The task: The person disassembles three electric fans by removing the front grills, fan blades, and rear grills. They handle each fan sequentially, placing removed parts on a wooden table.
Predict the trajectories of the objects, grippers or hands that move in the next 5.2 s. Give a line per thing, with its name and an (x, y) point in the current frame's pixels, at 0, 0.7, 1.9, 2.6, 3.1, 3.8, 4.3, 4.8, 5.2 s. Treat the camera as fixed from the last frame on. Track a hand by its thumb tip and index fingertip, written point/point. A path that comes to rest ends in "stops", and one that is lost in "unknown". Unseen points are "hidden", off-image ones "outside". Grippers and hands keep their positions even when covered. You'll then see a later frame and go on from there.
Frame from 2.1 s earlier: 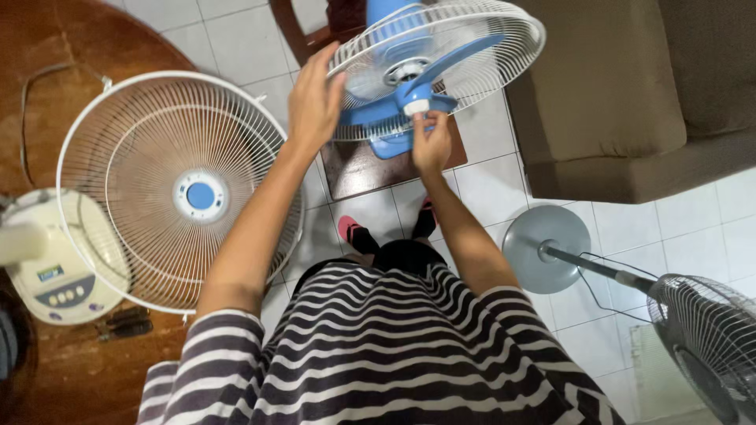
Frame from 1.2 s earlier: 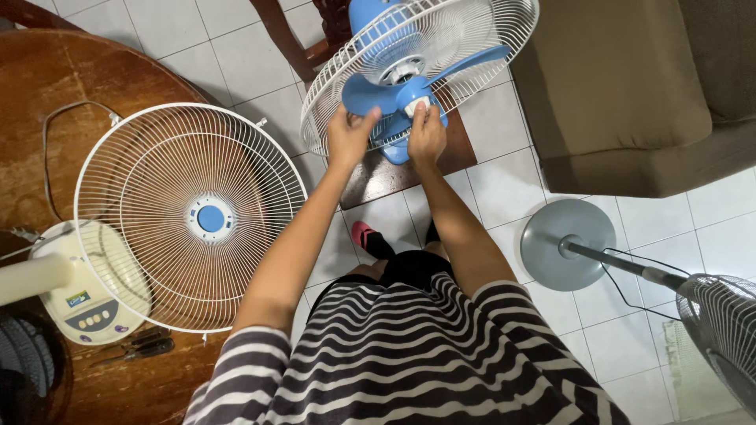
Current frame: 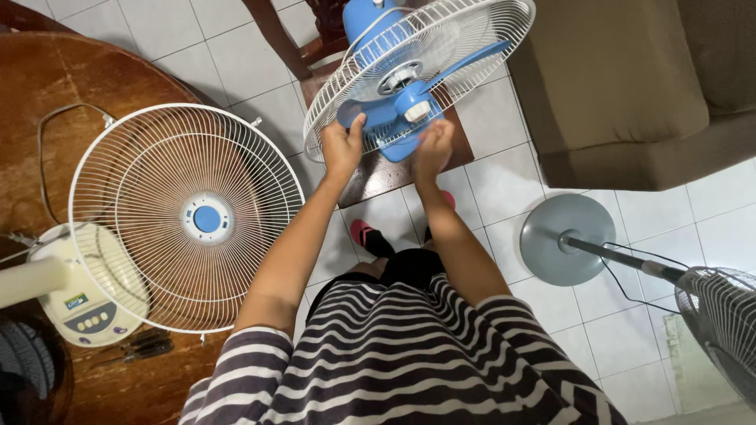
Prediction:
white round blade cap: (417, 111) (418, 111) (416, 111) (414, 113) (413, 113) (416, 112) (416, 116) (435, 127) (419, 140)
right hand: (432, 125)/(430, 123) (405, 117)/(428, 106) (417, 108)/(423, 110) (422, 105)/(415, 115) (417, 107)/(415, 116) (414, 108)/(422, 109) (431, 105)/(403, 125) (443, 110)/(431, 110) (402, 111)/(419, 108)

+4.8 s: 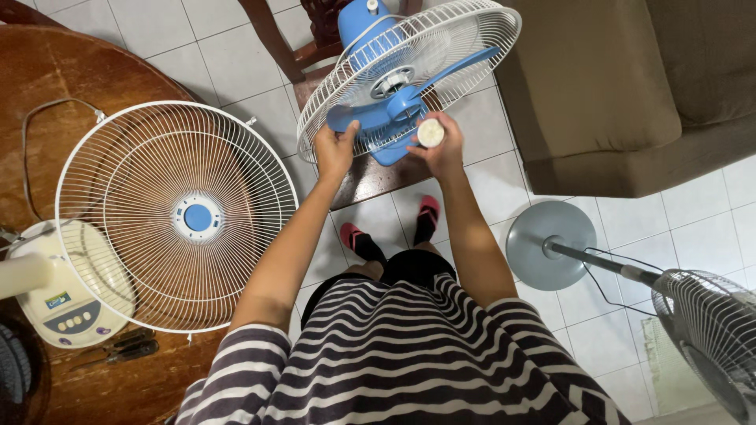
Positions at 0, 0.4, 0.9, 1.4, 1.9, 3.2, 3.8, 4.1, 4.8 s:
white round blade cap: (430, 132) (414, 145) (408, 151) (411, 151) (413, 150) hidden (234, 233) stops
blue three-blade fan propeller: (404, 105) (410, 116) (415, 125) (418, 130) (419, 123) (361, 157) (361, 157) (402, 125) (406, 137)
white rear fan grill: (404, 79) (404, 79) (399, 100) (403, 103) (404, 101) (395, 119) stops
blue desk fan body: (367, 32) (367, 32) (371, 52) (380, 54) (381, 54) (361, 72) stops
left hand: (356, 122)/(351, 118) (359, 133)/(356, 121) (346, 93)/(359, 69) (347, 90)/(362, 65) (382, 83)/(373, 52) (246, 158)/(213, 141) (268, 186)/(255, 170) (380, 140)/(387, 119) (384, 118)/(411, 107)
right hand: (438, 115)/(427, 115) (398, 115)/(415, 114) (389, 126)/(397, 128) (387, 134)/(410, 126) (386, 126)/(412, 121) (253, 238)/(250, 228) (331, 183)/(329, 176) (401, 124)/(425, 111) (380, 148)/(412, 127)

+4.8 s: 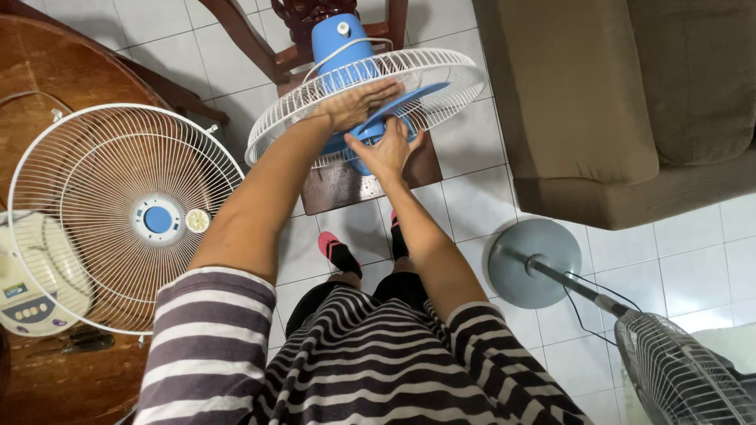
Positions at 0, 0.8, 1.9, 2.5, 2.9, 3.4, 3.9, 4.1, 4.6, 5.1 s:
blue three-blade fan propeller: (372, 128) (374, 151) (120, 215) (100, 225) stops
white rear fan grill: (366, 104) (366, 104) (366, 104) (366, 104) (366, 104) (366, 104) (366, 104) (366, 104) (390, 90) (384, 89)
white front grill with blue badge: (147, 220) (147, 220) (147, 220) (160, 199) (160, 219) (146, 229) (83, 208) stops
white plastic grill lock nut: hidden hidden (160, 227) (160, 227) (160, 227) (160, 227) (160, 227) (160, 227) (374, 104) (367, 99)
cream desk fan body: (33, 274) (33, 274) (33, 274) (33, 274) (62, 282) (52, 275) outside stops
left hand: (354, 104)/(385, 94) (346, 105)/(352, 91) (152, 223)/(155, 221) (51, 301)/(37, 300) (133, 306)/(90, 305) (106, 312)/(73, 304) (207, 180)/(192, 160) (286, 151)/(267, 127) (286, 119)/(287, 83) (286, 116)/(289, 88)
right hand: (348, 137)/(383, 116) (358, 162)/(395, 130) (188, 223)/(173, 200) (269, 202)/(275, 184) (273, 193)/(268, 182) (271, 198)/(270, 184) (313, 162)/(309, 156) (377, 132)/(377, 128) (373, 85)/(367, 103) (367, 91)/(375, 101)

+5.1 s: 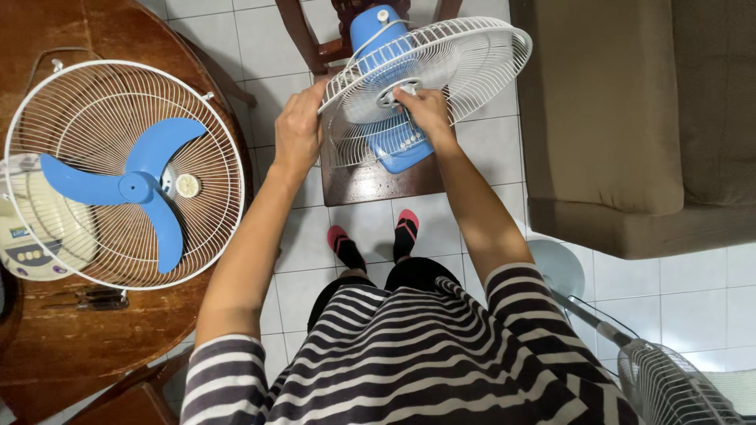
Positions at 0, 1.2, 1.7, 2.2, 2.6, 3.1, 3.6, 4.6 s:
white rear fan grill: (416, 90) (424, 104) (420, 96) (417, 92) stops
white plastic grill lock nut: (404, 92) (388, 111) (387, 104) (379, 101) (386, 97) stops
left hand: (322, 108)/(329, 82) (333, 122)/(344, 95) (331, 117)/(342, 91) (334, 117)/(344, 88) (331, 114)/(341, 86) (331, 117)/(340, 88) stops
right hand: (396, 94)/(402, 105) (395, 111)/(400, 113) (421, 90)/(412, 96) (404, 104)/(418, 91) (415, 86)/(408, 93) (420, 90)/(409, 98) (418, 90)/(411, 97) (404, 93)/(415, 97)

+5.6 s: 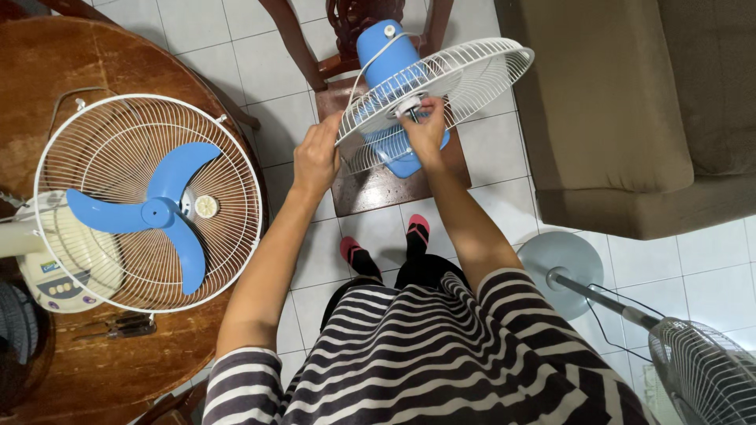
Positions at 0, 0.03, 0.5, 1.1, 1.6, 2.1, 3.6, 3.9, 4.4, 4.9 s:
white rear fan grill: (423, 103) (423, 103) (424, 103) (422, 104) (421, 105) (419, 108) (294, 195) (160, 198) (135, 194) (127, 187)
white plastic grill lock nut: (409, 107) (409, 108) (410, 107) (407, 107) (404, 110) (402, 113) (309, 200) (160, 204) (124, 197) (113, 181)
left hand: (332, 137)/(340, 112) (331, 137)/(341, 112) (333, 134)/(341, 111) (337, 132)/(343, 110) (333, 134)/(343, 112) (332, 134)/(342, 112) (184, 264)/(176, 238) (76, 308)/(72, 294) (116, 293)/(120, 287) (108, 278)/(120, 278)
right hand: (396, 109)/(424, 96) (399, 108)/(425, 97) (401, 105)/(428, 98) (420, 104)/(405, 110) (419, 101)/(412, 112) (413, 105)/(407, 107) (306, 208)/(314, 192) (169, 215)/(152, 192) (134, 206)/(114, 193) (123, 192)/(102, 178)

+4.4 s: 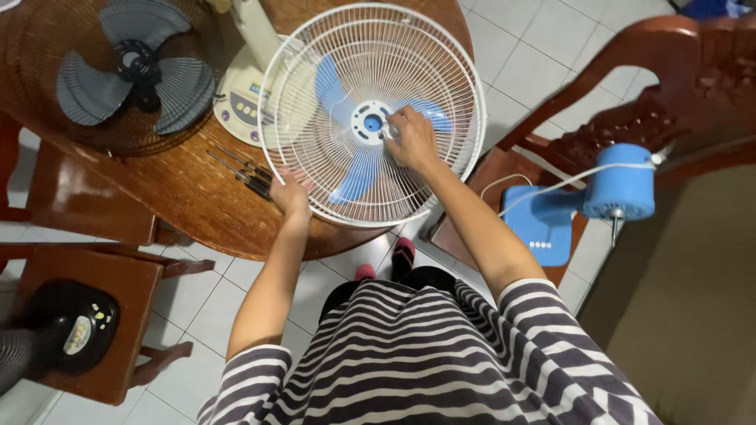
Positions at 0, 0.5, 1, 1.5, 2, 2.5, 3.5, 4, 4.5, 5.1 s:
white rear fan grill: (372, 118) (374, 109) (385, 109) (382, 133) (382, 133) hidden hidden hidden hidden hidden
white plastic grill lock nut: (392, 129) (389, 107) (406, 112) hidden hidden hidden hidden hidden hidden hidden
left hand: (286, 167)/(288, 164) (295, 154)/(297, 160) (333, 114)/(317, 118) (455, 210)/(457, 203) (505, 386)/(506, 382) outside outside outside outside outside
right hand: (390, 141)/(390, 120) (385, 119)/(386, 97) (401, 124)/(412, 89) (479, 206)/(497, 190) (546, 405)/(565, 406) outside outside outside outside outside

